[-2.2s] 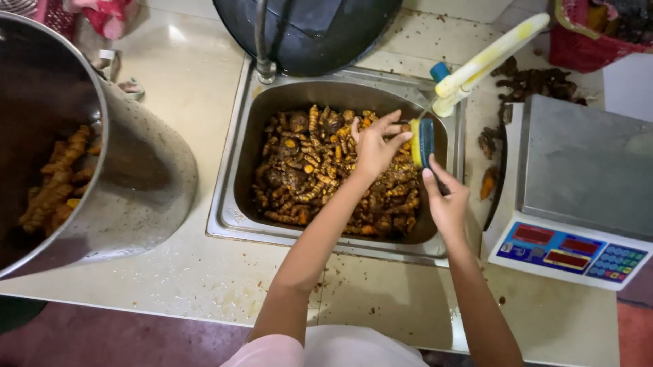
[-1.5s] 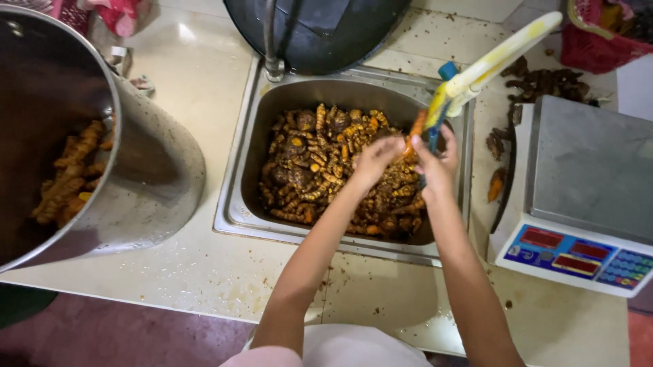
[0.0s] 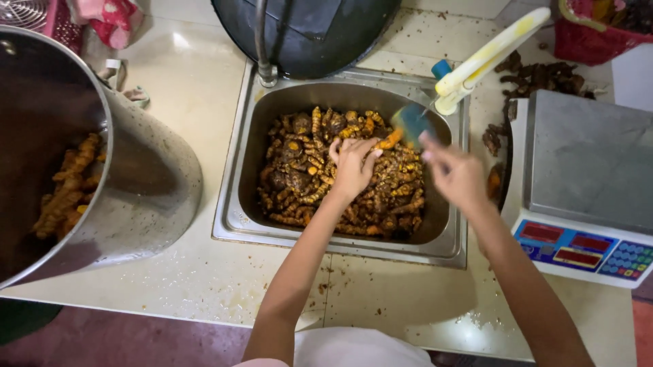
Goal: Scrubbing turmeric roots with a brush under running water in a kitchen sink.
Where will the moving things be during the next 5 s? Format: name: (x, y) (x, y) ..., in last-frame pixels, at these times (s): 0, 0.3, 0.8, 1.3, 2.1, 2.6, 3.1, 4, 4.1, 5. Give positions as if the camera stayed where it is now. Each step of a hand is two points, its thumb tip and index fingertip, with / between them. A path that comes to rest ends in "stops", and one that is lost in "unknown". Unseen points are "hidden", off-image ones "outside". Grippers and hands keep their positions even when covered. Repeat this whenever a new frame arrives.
teal scrub brush with yellow bristles: (413, 124) (405, 129) (413, 133) (423, 122) (430, 81) (389, 156) (400, 129) (404, 133) (416, 116) (443, 126)
long orange turmeric root: (390, 141) (387, 142) (410, 132) (402, 132) (405, 142) (402, 128) (392, 133) (387, 143) (391, 136) (413, 135)
left hand: (379, 151)/(378, 142) (382, 151)/(381, 142) (396, 147)/(395, 136) (390, 146)/(393, 132) (387, 148)/(394, 144) (377, 143)/(383, 137) (383, 143)/(387, 139) (380, 150)/(383, 145) (380, 149)/(383, 142) (403, 154)/(402, 139)
right hand: (420, 154)/(416, 144) (422, 164)/(416, 158) (423, 169)/(418, 160) (429, 154)/(430, 133) (413, 118)/(443, 90) (408, 185)/(402, 171) (412, 159)/(406, 149) (416, 161)/(414, 155) (426, 147)/(424, 132) (450, 156)/(450, 138)

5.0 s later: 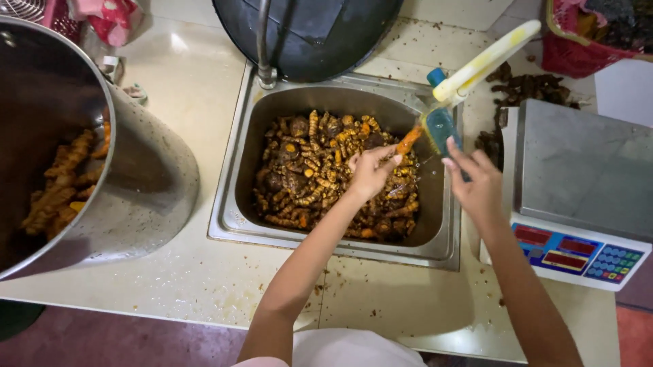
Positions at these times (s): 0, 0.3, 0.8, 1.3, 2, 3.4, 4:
teal scrub brush with yellow bristles: (440, 131) (435, 140) (417, 142) (433, 141) (426, 150) (431, 106) (407, 154)
long orange turmeric root: (409, 141) (404, 150) (394, 140) (411, 141) (407, 144) (402, 134) (412, 125)
left hand: (400, 159)/(399, 145) (390, 162)/(391, 149) (378, 151)/(384, 136) (396, 145)/(405, 135) (418, 134)/(412, 130) (388, 159)/(386, 145) (389, 150)/(389, 140)
right hand: (446, 161)/(446, 144) (449, 170)/(439, 156) (419, 177)/(419, 153) (430, 168)/(437, 148) (428, 173)/(433, 158) (423, 138)/(438, 113) (415, 186)/(412, 169)

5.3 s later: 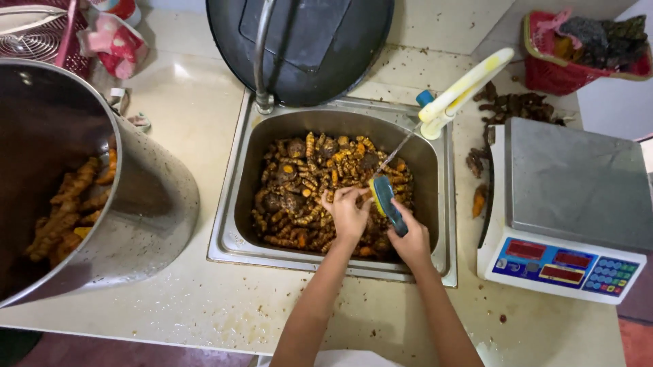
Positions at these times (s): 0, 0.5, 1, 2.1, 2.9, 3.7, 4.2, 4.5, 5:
teal scrub brush with yellow bristles: (384, 196) (383, 199) (405, 172) (388, 196) (369, 200) (370, 201) (384, 133) (365, 131) (395, 145)
long orange turmeric root: (367, 194) (365, 197) (383, 165) (373, 179) (352, 196) (378, 181) (369, 174) (361, 173) (361, 169)
left hand: (372, 199)/(367, 191) (371, 202)/(367, 193) (379, 171)/(381, 161) (370, 188)/(372, 180) (352, 195)/(351, 192) (354, 194)/(353, 186) (347, 184)/(350, 180) (346, 183)/(353, 186) (353, 188)/(358, 185)
right hand: (387, 228)/(390, 198) (389, 229)/(388, 199) (408, 193)/(412, 177) (393, 220)/(395, 201) (380, 223)/(379, 207) (376, 226)/(376, 209) (384, 156)/(390, 136) (368, 157)/(370, 137) (399, 168)/(399, 150)

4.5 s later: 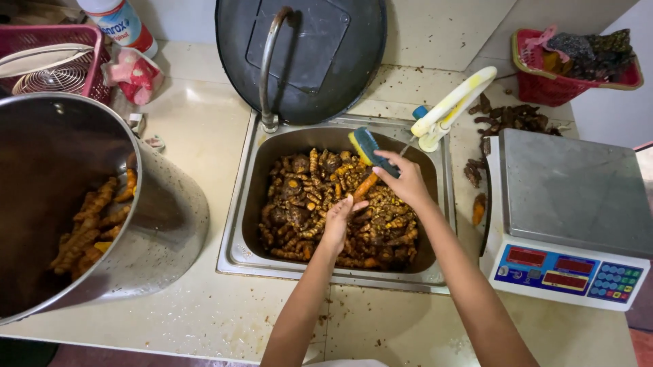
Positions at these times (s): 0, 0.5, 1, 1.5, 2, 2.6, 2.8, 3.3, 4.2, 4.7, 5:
teal scrub brush with yellow bristles: (366, 147) (395, 159) (384, 194) (378, 199) (408, 185) (401, 192) (386, 210) (393, 214) (405, 202) (409, 176) (418, 162)
long orange turmeric root: (364, 187) (365, 182) (369, 200) (369, 207) (377, 194) (380, 203) (371, 209) (375, 220) (387, 209) (395, 161) (390, 165)
left hand: (350, 196)/(358, 199) (357, 201)/(362, 198) (364, 207)/(368, 207) (362, 207)/(366, 206) (367, 207)/(370, 205) (373, 212)/(372, 210) (370, 211)/(370, 211) (376, 219)/(375, 215) (379, 213)/(384, 216) (381, 180)/(386, 179) (378, 182)/(386, 184)
right hand: (370, 171)/(371, 152) (400, 181)/(399, 164) (398, 218)/(390, 212) (391, 223)/(380, 210) (410, 210)/(407, 192) (408, 217)/(403, 201) (396, 236)/(390, 226) (401, 240)/(395, 224) (413, 229)/(408, 212) (417, 207)/(411, 189) (419, 190)/(416, 171)

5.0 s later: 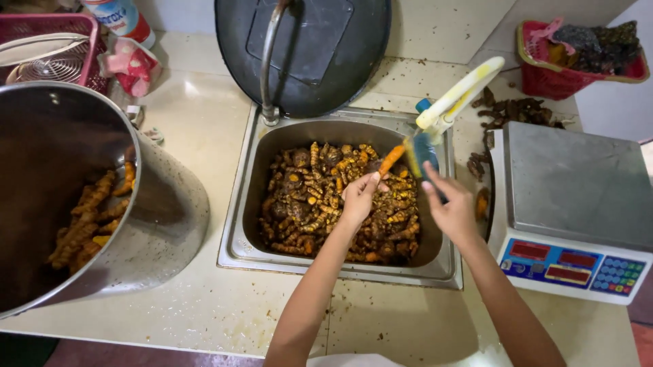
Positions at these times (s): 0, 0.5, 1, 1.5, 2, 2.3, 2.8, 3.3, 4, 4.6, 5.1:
teal scrub brush with yellow bristles: (421, 156) (402, 169) (427, 145) (390, 158) (397, 148) (422, 145) (400, 167) (388, 179) (411, 168) (383, 189) (401, 188)
long orange turmeric root: (392, 159) (383, 172) (401, 169) (392, 182) (398, 176) (376, 170) (378, 175) (370, 186) (386, 177) (397, 167) (385, 169)
left hand: (380, 176)/(388, 179) (374, 178)/(389, 182) (390, 187)/(389, 184) (402, 193)/(394, 185) (388, 200)/(390, 193) (364, 191)/(361, 184) (371, 187)/(369, 178) (368, 194)/(369, 182) (374, 185)/(372, 184) (366, 186)/(373, 189) (373, 185)/(378, 188)
right hand: (422, 185)/(419, 165) (415, 198)/(409, 191) (428, 173)/(428, 154) (389, 190)/(400, 156) (398, 175)/(398, 157) (426, 171)/(426, 154) (410, 198)/(405, 180) (399, 208)/(397, 192) (421, 199)/(419, 183) (400, 217)/(397, 203) (412, 205)/(403, 191)

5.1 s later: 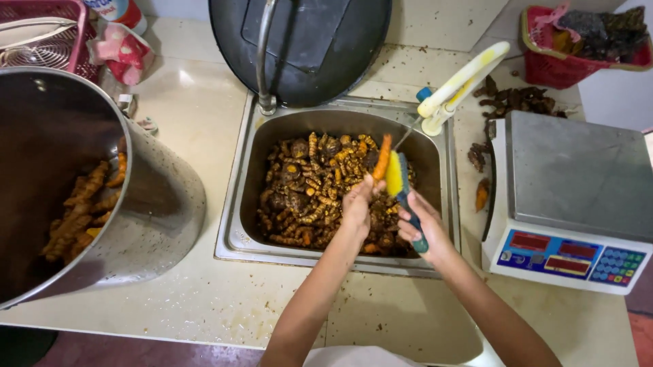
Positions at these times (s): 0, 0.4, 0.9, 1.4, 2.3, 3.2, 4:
teal scrub brush with yellow bristles: (398, 177) (390, 195) (389, 205) (392, 205) (404, 201) stops
long orange turmeric root: (383, 158) (367, 156) (2, 142) hidden hidden hidden hidden
left hand: (370, 175)/(375, 178) (357, 177)/(349, 163) (17, 162)/outside (93, 158)/(90, 162) (428, 126)/(435, 124) (348, 205)/(353, 198) (347, 182)/(343, 181)
right hand: (410, 194)/(400, 180) (404, 212)/(399, 199) (398, 227)/(398, 210) (400, 227)/(399, 210) (409, 223)/(410, 211) stops

